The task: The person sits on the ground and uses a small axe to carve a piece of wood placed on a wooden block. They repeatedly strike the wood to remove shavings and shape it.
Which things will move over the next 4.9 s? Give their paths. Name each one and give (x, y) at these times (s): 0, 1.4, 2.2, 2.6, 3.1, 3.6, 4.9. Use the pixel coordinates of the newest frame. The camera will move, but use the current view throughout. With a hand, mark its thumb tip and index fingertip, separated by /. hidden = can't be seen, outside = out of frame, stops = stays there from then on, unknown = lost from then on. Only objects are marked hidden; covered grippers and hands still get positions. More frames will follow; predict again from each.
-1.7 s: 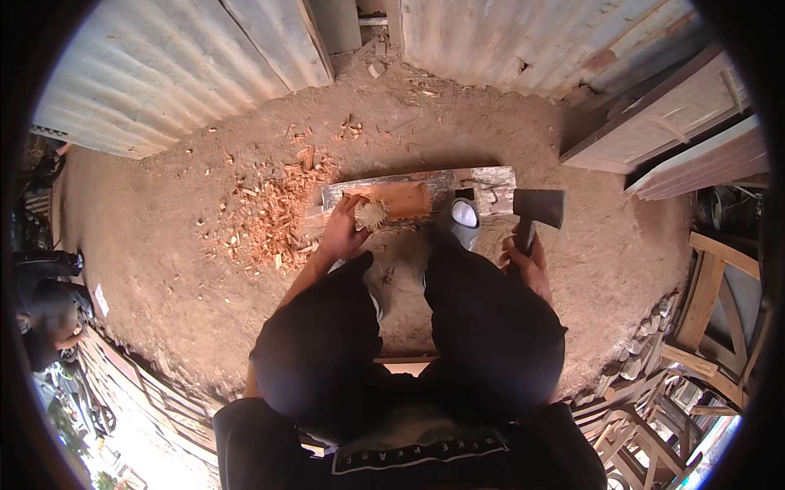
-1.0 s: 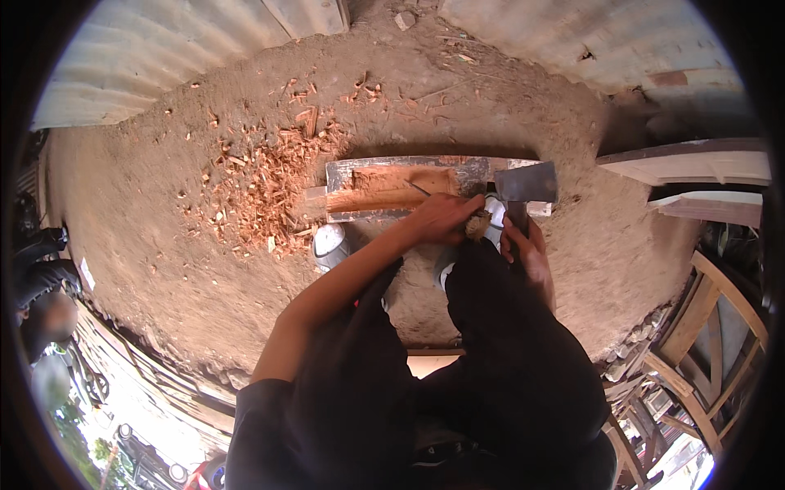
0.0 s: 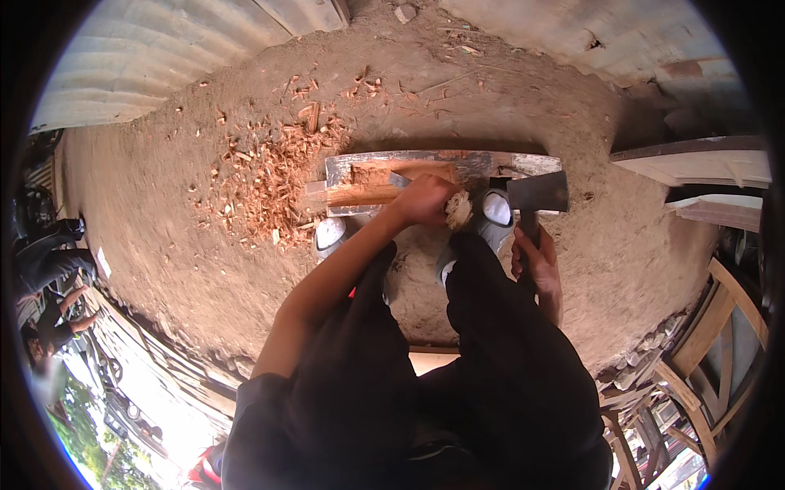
small axe with dark steel head: (531, 203) (544, 210) (516, 207) (525, 214) (524, 214) (529, 214) (518, 216)
chisel with frayed wooden handle: (434, 198) (453, 191) (450, 199) (453, 192) (456, 193) (461, 197) (452, 194)
left hand: (449, 217)/(462, 197) (480, 204)/(481, 184) (472, 215)/(475, 197) (482, 204)/(479, 187) (480, 205)/(481, 190) (481, 211)/(482, 197) (473, 207)/(479, 190)
right hand: (518, 230)/(519, 235) (521, 238)/(525, 219) (500, 248)/(505, 225) (506, 248)/(512, 226) (513, 247)/(522, 222) (510, 238)/(520, 215) (506, 239)/(516, 216)

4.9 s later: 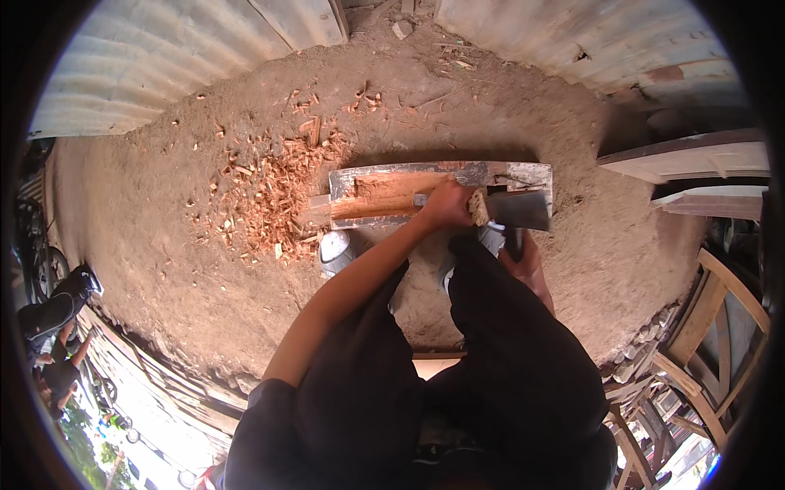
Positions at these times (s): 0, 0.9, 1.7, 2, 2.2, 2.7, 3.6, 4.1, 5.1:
small axe with dark steel head: (515, 220) (537, 215) (519, 216) (515, 219) (532, 215) (518, 230) (533, 219) (527, 216) (530, 210)

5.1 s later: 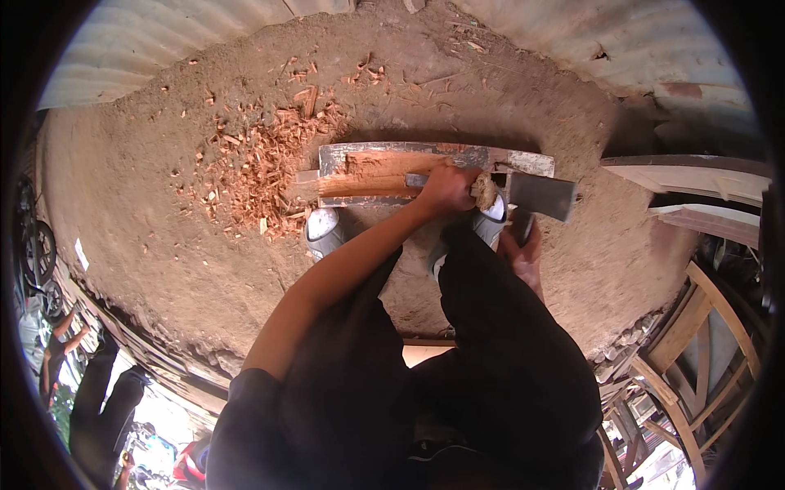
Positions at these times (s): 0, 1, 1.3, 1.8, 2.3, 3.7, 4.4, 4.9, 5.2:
small axe with dark steel head: (531, 205) (521, 205) (519, 202) (542, 193) (521, 199) (542, 190) (530, 192) (537, 190) (530, 190)
right hand: (505, 232)/(513, 215) (512, 229)/(518, 212) (504, 230)/(511, 211) (515, 225)/(521, 208) (506, 227)/(513, 211) (514, 216)/(523, 203) (506, 223)/(512, 208) stops

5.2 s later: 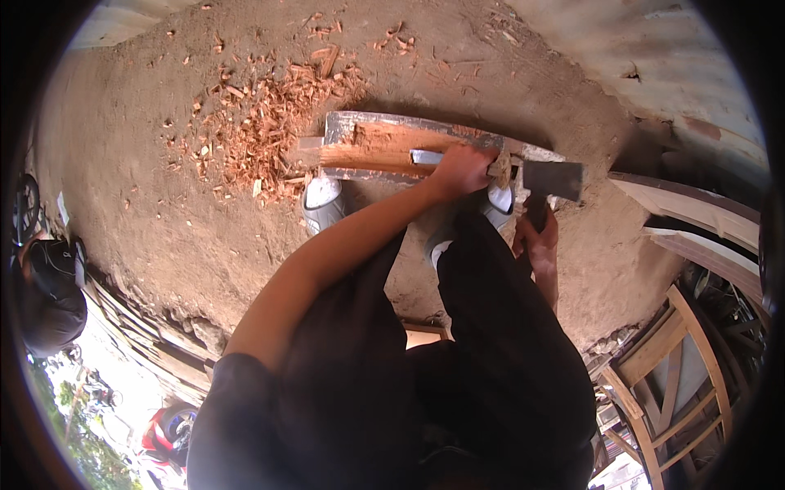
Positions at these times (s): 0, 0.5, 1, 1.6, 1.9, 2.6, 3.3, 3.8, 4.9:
small axe with dark steel head: (542, 190) (532, 191) (549, 189) (536, 184) (529, 184) (542, 183) (560, 183) (532, 183) (525, 184)
chisel with frayed wooden handle: (460, 162) (459, 164) (459, 164) (456, 165) (456, 166) (457, 160) (455, 158) (452, 159) (443, 161)
left hand: (488, 171)/(487, 158) (490, 171)/(489, 157) (488, 175)/(487, 160) (484, 175)/(483, 161) (483, 178)/(486, 160) (484, 172)/(485, 152) (480, 170)/(482, 153) (479, 172)/(480, 156) (471, 169)/(472, 154)
right hand: (519, 219)/(525, 204) (514, 217)/(520, 204) (524, 215)/(529, 198) (517, 219)/(523, 205) (510, 215)/(517, 201) (519, 215)/(526, 200) (535, 209)/(540, 195) (509, 212)/(518, 198) (509, 218)/(515, 203)

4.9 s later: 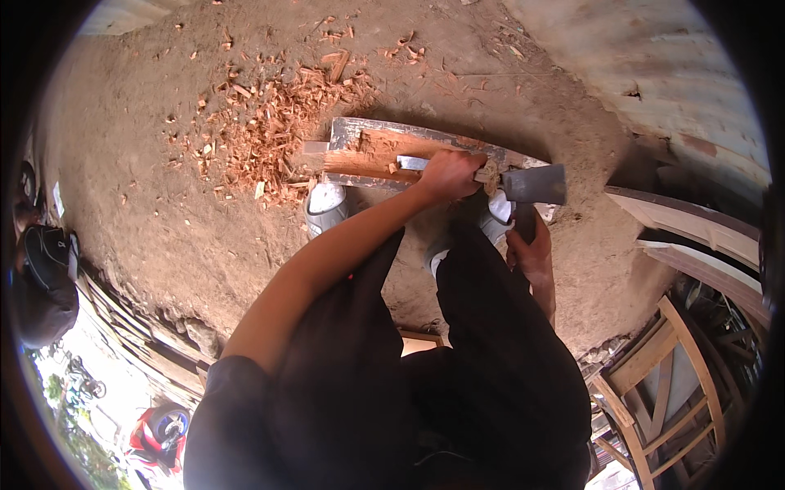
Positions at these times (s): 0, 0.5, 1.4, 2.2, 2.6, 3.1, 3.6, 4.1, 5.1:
small axe with dark steel head: (527, 196) (513, 184) (548, 203) (556, 206) (530, 201) (553, 191) (533, 195) (549, 196) (545, 202)
chisel with frayed wooden handle: (448, 170) (430, 167) (471, 182) (461, 180) (459, 171) (462, 171) (457, 179) (449, 173) (470, 172)
left hand: (474, 179)/(476, 165) (460, 180)/(462, 163) (497, 200)/(506, 175) (488, 197)/(491, 180) (487, 182)/(490, 159) (486, 185)/(489, 164) (485, 190)/(487, 172) (478, 186)/(480, 167) (488, 191)/(504, 167)
right hand: (510, 228)/(516, 214) (494, 217)/(498, 201) (525, 237)/(530, 221) (525, 233)/(533, 217) (510, 229)/(518, 213) (521, 223)/(528, 205) (514, 235)/(517, 217) (525, 227)/(531, 213) (520, 234)/(527, 218)

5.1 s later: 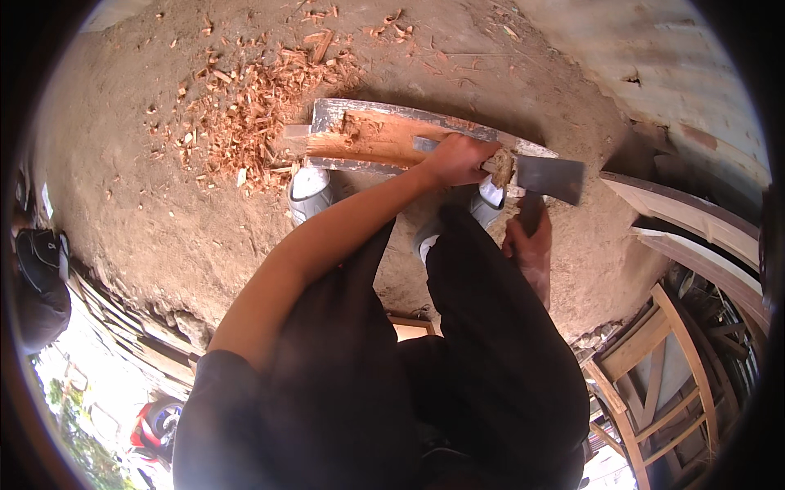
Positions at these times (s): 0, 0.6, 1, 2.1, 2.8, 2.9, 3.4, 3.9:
small axe with dark steel head: (538, 187) (524, 193) (541, 185) (530, 184) (539, 179) (538, 181) (545, 181) (522, 179)
chisel with frayed wooden handle: (460, 156) (451, 156) (453, 156) (451, 153) (449, 145) (448, 146) (444, 149) (440, 149)
left hand: (479, 175)/(496, 150) (474, 175)/(490, 151) (475, 171)/(487, 148) (481, 169)/(489, 146) (476, 160)/(482, 137) (476, 160)/(482, 138) (471, 165)/(475, 146) (466, 161)/(471, 142)
right hand: (512, 221)/(520, 204) (500, 218)/(508, 201) (513, 216)/(521, 201) (506, 215)/(514, 197) (508, 206)/(517, 189) (500, 203)/(511, 187) (509, 206)/(517, 193) (499, 212)/(505, 196)

